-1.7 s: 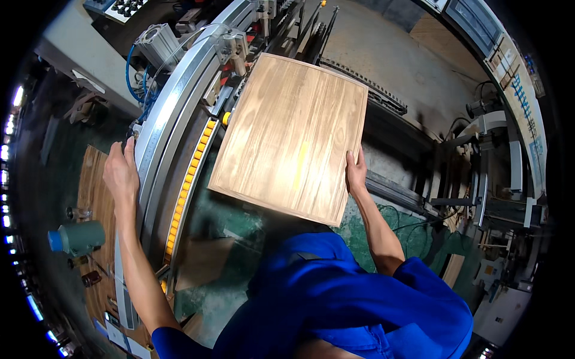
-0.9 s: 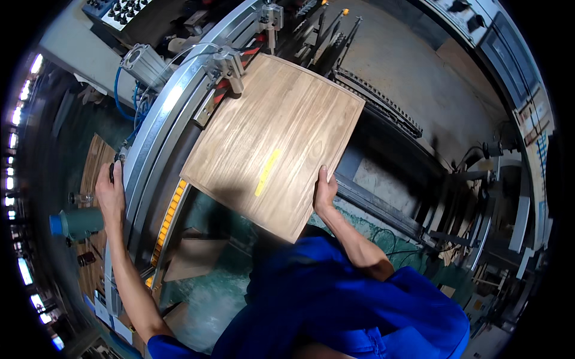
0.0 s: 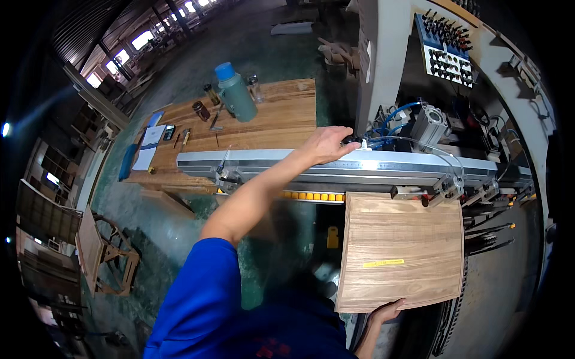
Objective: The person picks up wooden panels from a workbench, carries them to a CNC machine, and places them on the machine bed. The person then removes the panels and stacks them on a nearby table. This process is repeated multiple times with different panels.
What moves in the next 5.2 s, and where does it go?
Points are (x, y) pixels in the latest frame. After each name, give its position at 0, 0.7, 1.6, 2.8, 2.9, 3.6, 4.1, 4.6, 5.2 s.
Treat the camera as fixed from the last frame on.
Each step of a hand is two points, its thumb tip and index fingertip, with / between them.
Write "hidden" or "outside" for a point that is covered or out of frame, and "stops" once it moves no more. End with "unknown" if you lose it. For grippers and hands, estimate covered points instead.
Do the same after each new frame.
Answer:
wooden panel with yellow tape: (402, 251) (408, 254) (400, 258) (283, 301) (263, 301) (164, 265) (138, 250) (118, 232) (111, 214)
left hand: (358, 146)/(351, 133) (361, 148)/(356, 137) (360, 234)/(367, 221) (221, 303)/(225, 309) (206, 307)/(212, 314) (142, 298)/(148, 298) (119, 277)/(124, 277) (100, 253)/(104, 253) (96, 231)/(100, 230)
right hand: (406, 299)/(402, 295) (409, 301)/(405, 297) (368, 310)/(359, 313) (298, 350)/(305, 354) (285, 341)/(291, 345) (155, 256)/(164, 260) (128, 226)/(135, 227) (107, 212)/(114, 211) (100, 192)/(104, 192)

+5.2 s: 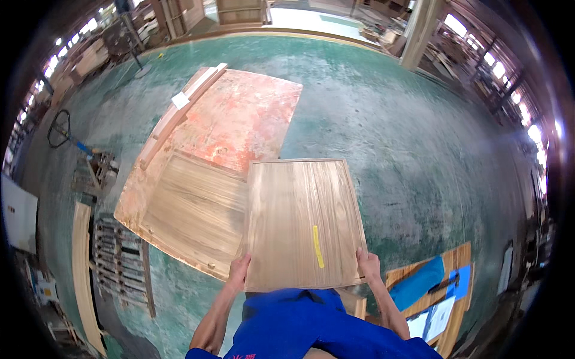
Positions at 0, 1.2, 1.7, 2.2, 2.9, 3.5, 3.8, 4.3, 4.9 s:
wooden panel with yellow tape: (304, 224) (258, 120) (258, 120) (258, 120) hidden hidden hidden hidden hidden
wooden panel with yellow tape: (352, 305) (352, 305) (352, 305) (352, 305) (352, 305) (346, 309) (343, 311) (338, 314) (308, 315)
left hand: (248, 254)/(255, 258) (253, 201)/(256, 202) (277, 178)/(275, 184) (458, 247)/(473, 243) outside (391, 343)/(392, 342) (328, 315)/(330, 312) (275, 322)/(270, 315) (262, 325)/(258, 325)
right hand: (359, 250)/(360, 264) (261, 150)/(261, 148) (298, 172)/(303, 173) (328, 275)/(330, 278) outside outside (344, 354)/(341, 356) (350, 349)/(344, 349) (312, 344)/(302, 344)

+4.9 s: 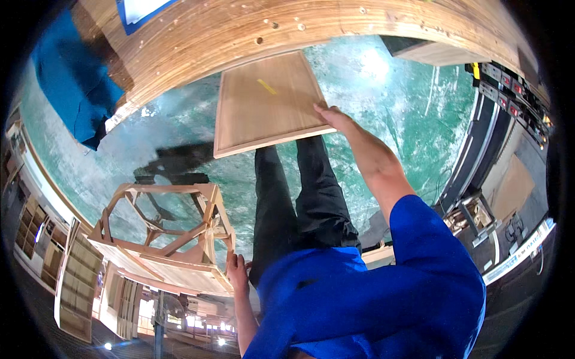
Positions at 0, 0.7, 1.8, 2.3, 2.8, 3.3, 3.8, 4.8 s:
wooden panel with yellow tape: (268, 101) (344, 146) (494, 181) (523, 177) (528, 155) (536, 137) (535, 126) (535, 126)
left hand: (240, 256)/(243, 259) (232, 174)/(228, 167) (499, 144)/(487, 140) (535, 151)/(529, 147) (541, 141)/(536, 137) (544, 124)/(544, 114) (536, 142)/(531, 138) (538, 147)/(534, 144)
right hand: (313, 105)/(319, 113) (378, 191)/(380, 187) (483, 241)/(477, 244) (509, 219)/(505, 221) (518, 192)/(513, 191) (528, 169)/(522, 166) (534, 161)/(529, 158) (529, 157)/(523, 156)

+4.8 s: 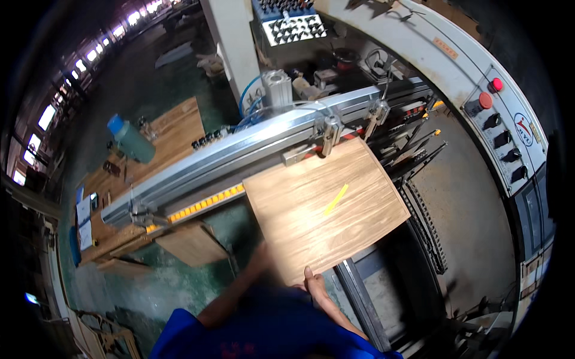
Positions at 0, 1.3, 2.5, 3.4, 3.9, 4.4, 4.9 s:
wooden panel with yellow tape: (325, 206) (325, 206) (386, 173) (388, 179) (392, 181) (396, 176) (396, 176)
left hand: (272, 245)/(272, 247) (217, 141)/(212, 134) (207, 142)/(200, 139) (206, 141)/(201, 146) (219, 134)/(211, 137) (218, 131)/(211, 133) (215, 131)/(210, 134)
right hand: (307, 269)/(304, 276) (324, 263)/(325, 260) (396, 218)/(392, 222) (413, 201)/(414, 206) (416, 202)/(413, 203) (415, 201)/(413, 203) (402, 218)/(397, 220)

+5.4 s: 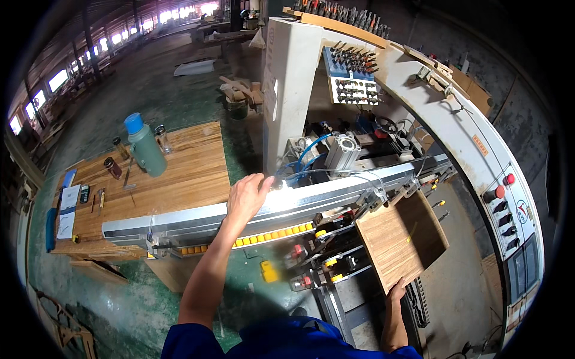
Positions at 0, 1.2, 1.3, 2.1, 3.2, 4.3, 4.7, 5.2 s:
wooden panel with yellow tape: (402, 241) (372, 294) (366, 295) outside (113, 356) hidden hidden hidden
left hand: (270, 179)/(261, 181) (310, 274)/(306, 263) (311, 280)/(307, 266) outside outside unknown
right hand: (404, 276)/(397, 277) (374, 343)/(367, 350) (370, 347)/(365, 353) outside (136, 339)/(149, 340) unknown

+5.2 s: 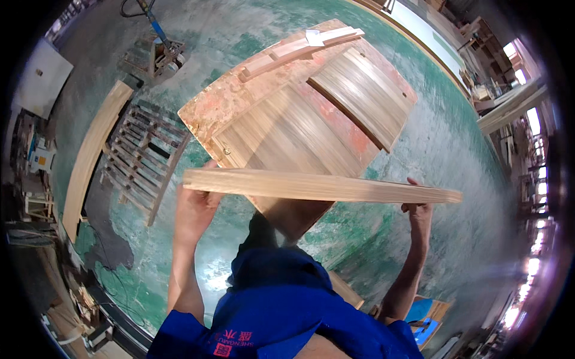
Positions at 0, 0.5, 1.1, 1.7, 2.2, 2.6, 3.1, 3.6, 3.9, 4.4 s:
wooden panel with yellow tape: (319, 188) (318, 129) (285, 160) (290, 159) (292, 169) (318, 164) (318, 164) hidden hidden hidden
wooden panel: (347, 290) (347, 290) (347, 290) (347, 290) (347, 290) (347, 290) (347, 290) (333, 290) (324, 290) (309, 290)
left hand: (224, 186)/(218, 165) (246, 111)/(241, 111) (224, 160)/(211, 170) (224, 133)/(220, 136) (239, 140)/(233, 130) (324, 287)/(330, 279) (332, 304)/(336, 295) (357, 295)/(358, 286) (350, 289)/(355, 284) (347, 282)/(344, 280)
right hand: (410, 194)/(410, 180) (381, 117)/(377, 129) (343, 147)/(358, 141) (295, 222)/(301, 226) (289, 246)/(291, 244) (248, 336)/(244, 335) (226, 339)/(221, 336) (321, 340)/(321, 341) (313, 335)/(316, 339) (308, 332)/(306, 328)

